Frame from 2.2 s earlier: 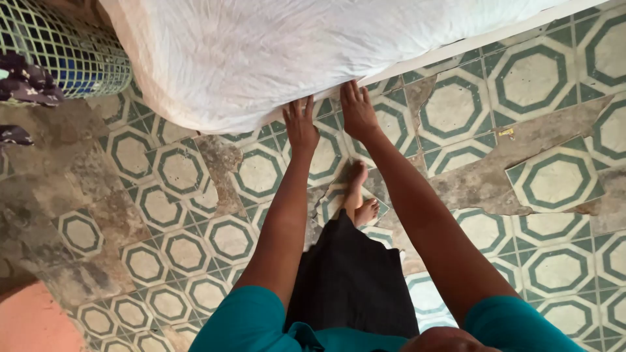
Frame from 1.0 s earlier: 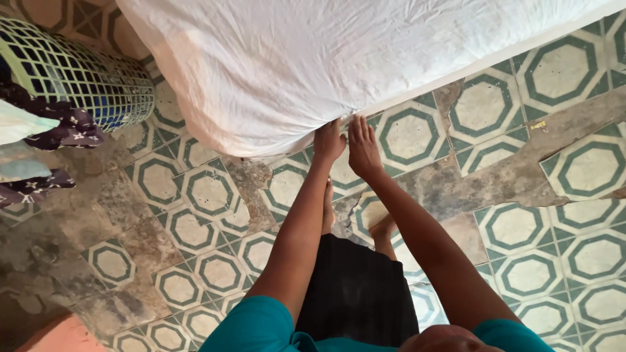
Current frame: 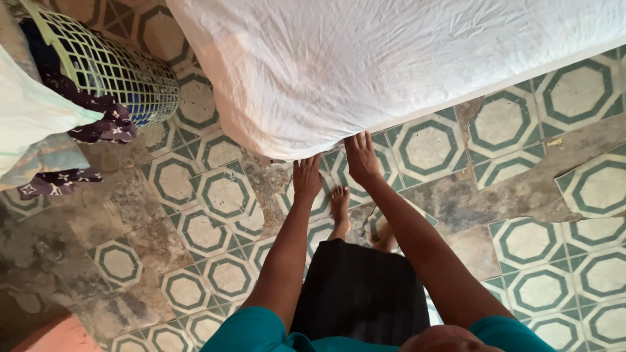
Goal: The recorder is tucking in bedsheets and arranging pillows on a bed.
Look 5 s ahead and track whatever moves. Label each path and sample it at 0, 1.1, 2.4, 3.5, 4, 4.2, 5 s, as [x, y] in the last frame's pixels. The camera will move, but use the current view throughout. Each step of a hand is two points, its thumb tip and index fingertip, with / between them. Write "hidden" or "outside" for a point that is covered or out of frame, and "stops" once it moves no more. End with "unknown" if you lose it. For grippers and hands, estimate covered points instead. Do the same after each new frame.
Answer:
white bedsheet: [352, 64] [355, 76] [316, 109] [314, 116] [319, 116] [318, 115] [312, 105]
left hand: [317, 172]/[317, 148] [280, 156]/[290, 149] [226, 178]/[244, 166] [254, 168]/[255, 154] [266, 159]/[259, 146] [267, 163]/[265, 156] [273, 148]/[263, 145]
right hand: [355, 160]/[348, 133] [347, 165]/[343, 141] [282, 166]/[274, 161] [296, 180]/[300, 163] [307, 167]/[308, 164] [314, 172]/[320, 172] [293, 169]/[295, 150]

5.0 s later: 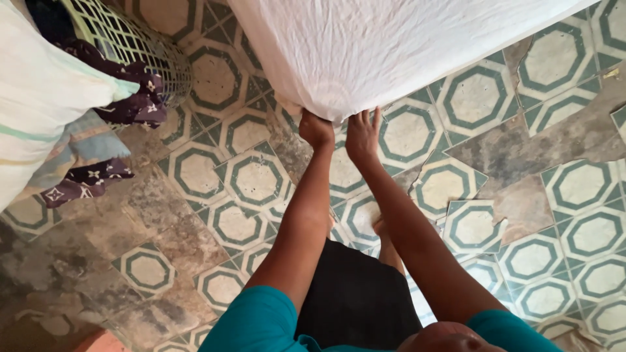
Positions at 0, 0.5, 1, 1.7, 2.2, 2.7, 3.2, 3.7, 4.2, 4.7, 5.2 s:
white bedsheet: [372, 47] [370, 50] [362, 50] [363, 39] [364, 47] [381, 42] [380, 39] outside outside stops
left hand: [325, 108]/[313, 107] [325, 144]/[327, 123] [323, 139]/[328, 118] [331, 132]/[330, 110] [327, 136]/[326, 110] [338, 148]/[335, 117] [345, 135]/[341, 111] [333, 207]/[331, 184] [284, 197]/[255, 160] outside unknown
right hand: [352, 129]/[353, 106] [354, 136]/[359, 106] [347, 140]/[339, 115] [378, 137]/[371, 114] [386, 111]/[390, 80] [369, 135]/[363, 112] [340, 130]/[339, 106] [360, 136]/[351, 110] [357, 132]/[361, 81] [293, 233]/[304, 154] unknown

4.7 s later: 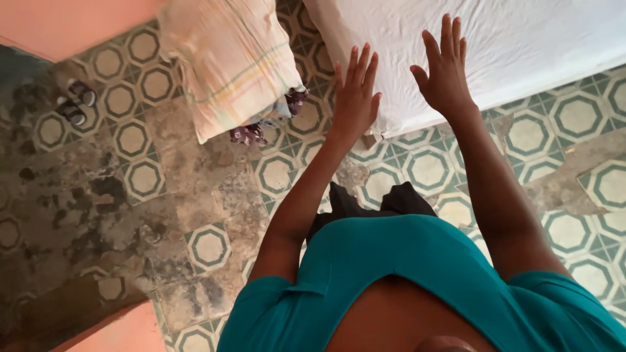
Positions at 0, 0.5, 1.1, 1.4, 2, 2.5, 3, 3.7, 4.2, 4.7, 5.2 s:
left hand: [380, 93]/[375, 53] [373, 30]/outside outside outside outside outside outside outside outside outside outside
right hand: [412, 68]/[426, 35] [405, 8]/outside outside outside outside outside outside outside outside outside outside

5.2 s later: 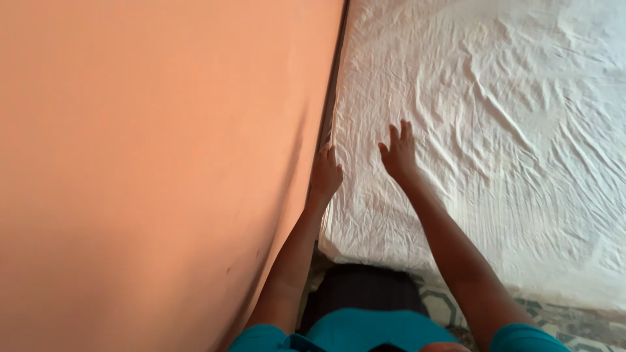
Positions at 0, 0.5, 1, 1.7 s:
white bedsheet: [484, 147] [448, 140] [429, 159] [433, 163]
left hand: [339, 164]/[331, 145] [338, 147]/[327, 129] [332, 133]/[325, 135] [320, 147]/[317, 143]
right hand: [381, 144]/[392, 125] [355, 129]/[366, 114] [353, 132]/[354, 126] [341, 127]/[343, 121]

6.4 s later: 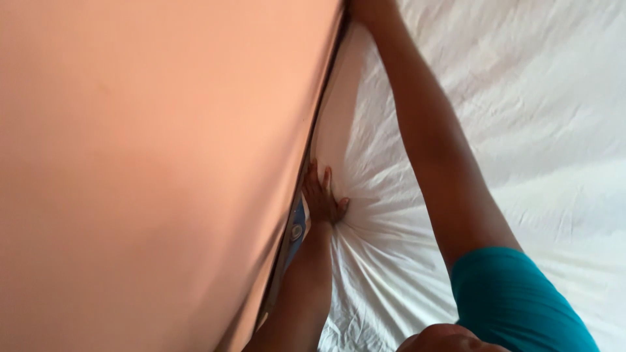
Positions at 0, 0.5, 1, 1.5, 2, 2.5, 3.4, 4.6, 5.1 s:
white bedsheet: [484, 166] [472, 256] [449, 279] [437, 291] [435, 305] [428, 327] [428, 324] [410, 319] [401, 343]
left hand: [351, 197]/[329, 167] [347, 205]/[325, 180] [335, 208]/[313, 184] [297, 246]/[283, 223] [288, 320]/[266, 303] [284, 309]/[274, 297] [289, 293]/[281, 288] [287, 257]/[282, 247] [278, 294]/[275, 278]

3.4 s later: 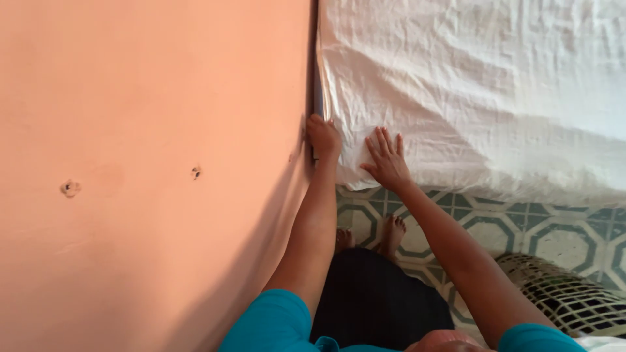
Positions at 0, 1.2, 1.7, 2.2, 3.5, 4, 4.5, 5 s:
white bedsheet: [469, 98] [451, 123] [448, 131] [459, 132] [472, 142] [468, 150] [453, 158] [450, 156]
left hand: [329, 119]/[321, 118] [318, 121]/[312, 113] [318, 129]/[312, 113] [338, 190]/[327, 183] [350, 190]/[357, 188] [328, 175]/[327, 170] [325, 158]/[324, 156] [328, 153]/[324, 153]
right hand: [361, 165]/[370, 136] [338, 165]/[335, 163] [338, 179]/[336, 167] [435, 192]/[432, 195] [451, 196]/[445, 186] [429, 195]/[430, 193] [390, 202]/[381, 181] [376, 204]/[374, 182]

